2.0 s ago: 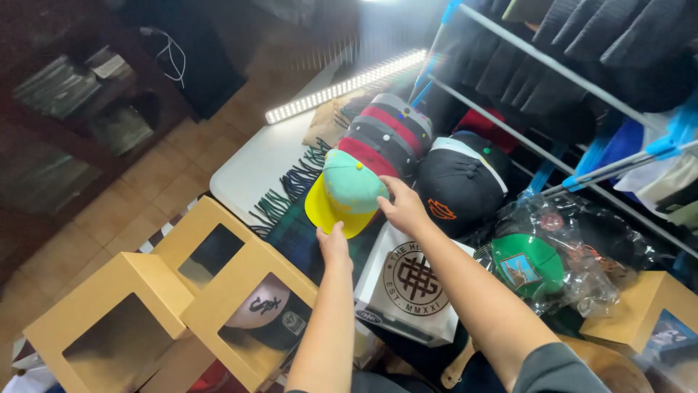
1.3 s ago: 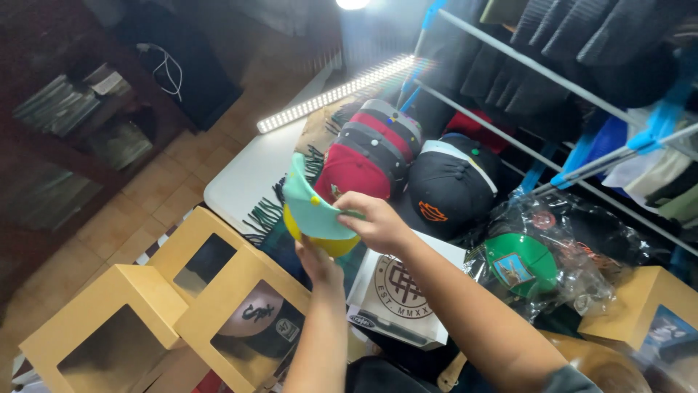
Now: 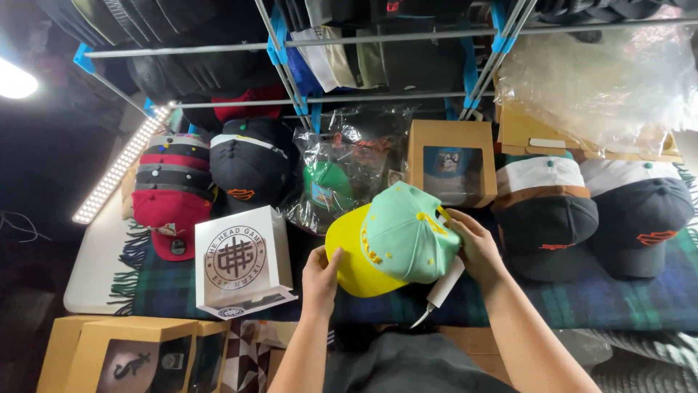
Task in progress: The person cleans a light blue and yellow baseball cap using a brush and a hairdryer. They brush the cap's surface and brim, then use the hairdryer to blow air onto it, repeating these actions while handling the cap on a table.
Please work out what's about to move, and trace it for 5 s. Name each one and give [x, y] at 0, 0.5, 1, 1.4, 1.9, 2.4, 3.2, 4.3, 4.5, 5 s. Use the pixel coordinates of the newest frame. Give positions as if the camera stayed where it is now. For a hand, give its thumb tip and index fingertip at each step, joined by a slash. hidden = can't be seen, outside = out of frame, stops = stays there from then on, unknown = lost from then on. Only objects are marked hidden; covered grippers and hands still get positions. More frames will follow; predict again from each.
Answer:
light blue and yellow baseball cap: [395, 240] [384, 256] [383, 254] [392, 257] [393, 248] [396, 243] [396, 260] stops
left hand: [341, 247]/[333, 246] [345, 281]/[338, 289] [355, 282]/[328, 253] [374, 309]/[348, 281] [361, 228]/[370, 212] [372, 211]/[388, 204] [354, 278]/[363, 282] [363, 294]/[372, 295] [360, 294]/[372, 296] [365, 297]/[373, 301]
right hand: [449, 220]/[450, 211] [430, 218]/[426, 208] [444, 233]/[435, 221] [435, 210]/[416, 205] [435, 234]/[422, 214] [426, 220]/[411, 206] [440, 284]/[431, 281] [433, 296]/[420, 295] stops

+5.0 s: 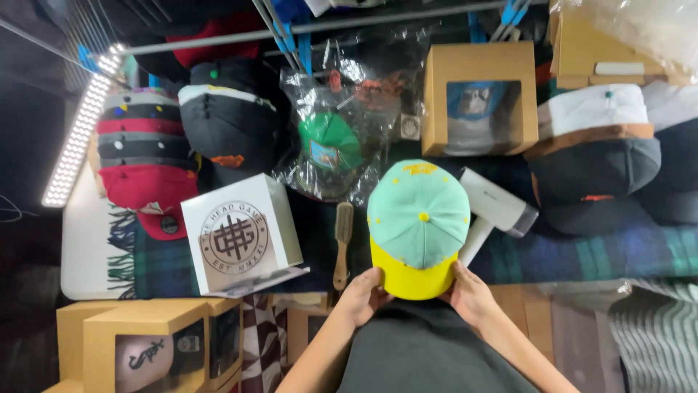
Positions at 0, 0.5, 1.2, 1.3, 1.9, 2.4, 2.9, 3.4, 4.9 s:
wooden brush: [342, 242] [343, 233] [355, 226] [339, 232] [340, 207] [371, 173] [401, 163] [430, 149] [489, 202]
left hand: [380, 265]/[390, 268] [355, 265]/[335, 247] [360, 255]/[356, 230] [347, 251]/[344, 230] [339, 229]/[338, 203] [352, 195]/[361, 173] [370, 192]/[388, 166] [406, 167]/[396, 171] [476, 189]/[472, 189]
right hand: [454, 259]/[440, 257] [465, 197]/[458, 183] [408, 159]/[401, 159] [408, 160]/[402, 159] [456, 153]/[441, 156] [462, 201]/[460, 182] [471, 200]/[460, 183] [446, 260]/[443, 248] [454, 263]/[446, 263]

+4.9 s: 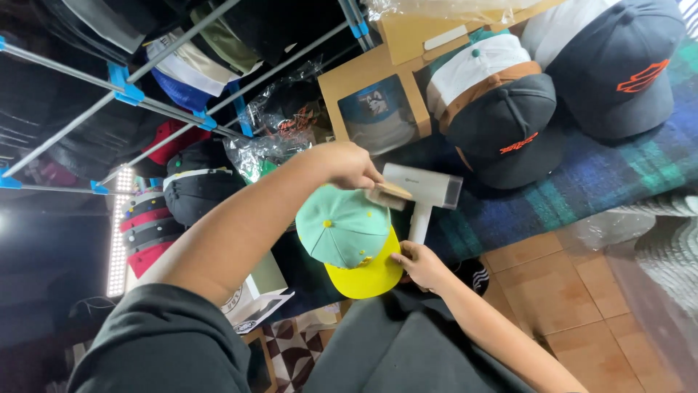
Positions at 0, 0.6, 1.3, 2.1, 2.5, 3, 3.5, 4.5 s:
light blue and yellow baseball cap: [349, 238] [352, 237] [351, 229] [363, 224] [363, 225] [360, 224] [347, 235] [347, 232]
wooden brush: [384, 192] [334, 181] [327, 211] [293, 245] [302, 277] [325, 298] [324, 282] [305, 259]
left hand: [371, 185]/[377, 184] [302, 181]/[309, 173] [317, 238]/[318, 225] [297, 268]/[291, 250] [305, 297]/[302, 277] [327, 326]/[322, 300] [343, 304]/[328, 290] [324, 270]/[306, 262]
right hand: [388, 254]/[389, 256] [391, 254]/[391, 255] [390, 254]/[395, 257] [404, 253]/[404, 256] [403, 255]/[404, 255] [408, 258]/[406, 249] [303, 222]/[290, 213] [306, 218]/[293, 208]

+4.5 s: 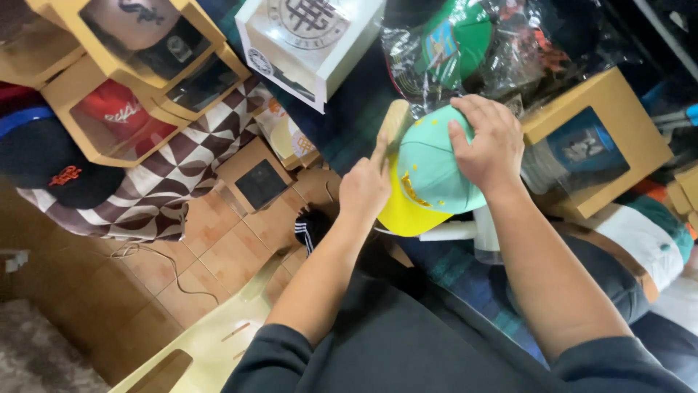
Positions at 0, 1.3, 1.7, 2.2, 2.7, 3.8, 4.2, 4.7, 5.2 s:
light blue and yellow baseball cap: [434, 171] [429, 172] [434, 174] [442, 174] [457, 174] [447, 170] [450, 171] [438, 183] [439, 183]
wooden brush: [389, 133] [373, 205] [381, 152] [401, 162] [481, 190] [522, 149] [444, 237] [470, 223] [473, 220]
left hand: [384, 160]/[385, 134] [353, 222]/[363, 208] [372, 182]/[368, 160] [394, 201]/[391, 174] [447, 218]/[471, 200] [433, 156]/[459, 123] [434, 157]/[463, 124] [497, 182]/[514, 174] [499, 180]/[518, 171]
right hand: [450, 124]/[454, 101] [450, 128]/[456, 105] [450, 129]/[458, 105] [501, 113]/[482, 100] [531, 190]/[511, 189] [520, 181]/[530, 160] [413, 254]/[444, 250] [435, 238]/[470, 234] [445, 226]/[475, 225]

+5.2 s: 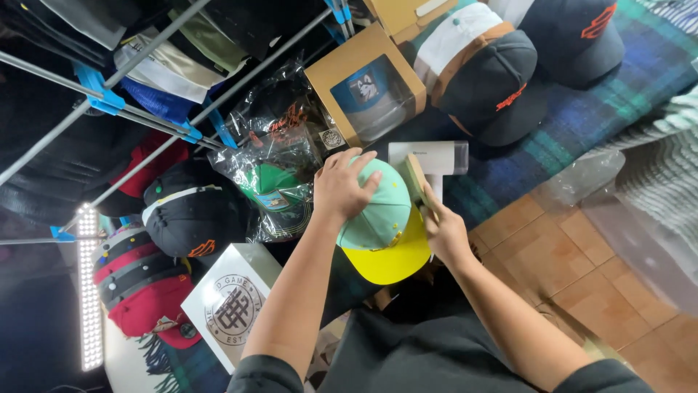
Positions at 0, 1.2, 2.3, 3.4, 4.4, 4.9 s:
wooden brush: [419, 186] [388, 235] [426, 198] [367, 261] [423, 157] [447, 298]
left hand: [378, 175]/[374, 154] [333, 156]/[344, 155] [307, 215]/[315, 194] [339, 262]/[374, 247] [369, 274]/[372, 259] [369, 278]/[374, 272]
right hand: [423, 211]/[424, 184] [409, 260]/[396, 249] [441, 227]/[435, 197] [388, 270]/[349, 266] [429, 185]/[422, 172] [465, 323]/[448, 296]

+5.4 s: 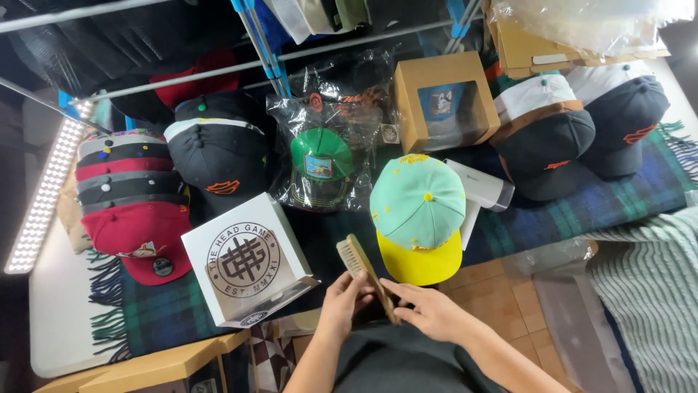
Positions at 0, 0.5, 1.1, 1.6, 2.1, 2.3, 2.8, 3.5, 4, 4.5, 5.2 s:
wooden brush: [366, 275] [377, 267] [335, 247] [344, 246] stops
white hairdryer: [479, 190] [479, 190] [482, 183] [520, 182] [519, 182] [496, 193] [505, 190] [479, 133] [496, 144] [468, 168] [367, 134]
left hand: [364, 273]/[368, 270] [362, 251]/[358, 245] [347, 257]/[324, 245] [420, 197]/[407, 179] [432, 196]/[423, 177] [433, 193]/[428, 176] [431, 193]/[428, 175] [421, 198]/[423, 176] [416, 198]/[419, 177] [388, 204]/[383, 184] [355, 207]/[366, 186]
right hand: [398, 310]/[380, 280] [483, 238]/[482, 228] [472, 220]/[474, 216] [521, 236]/[519, 214] [517, 233]/[513, 206] [511, 240]/[503, 210] [502, 232]/[497, 219] [504, 183]/[497, 146] [509, 180]/[503, 164] [505, 204]/[491, 168] [409, 158]/[398, 123]

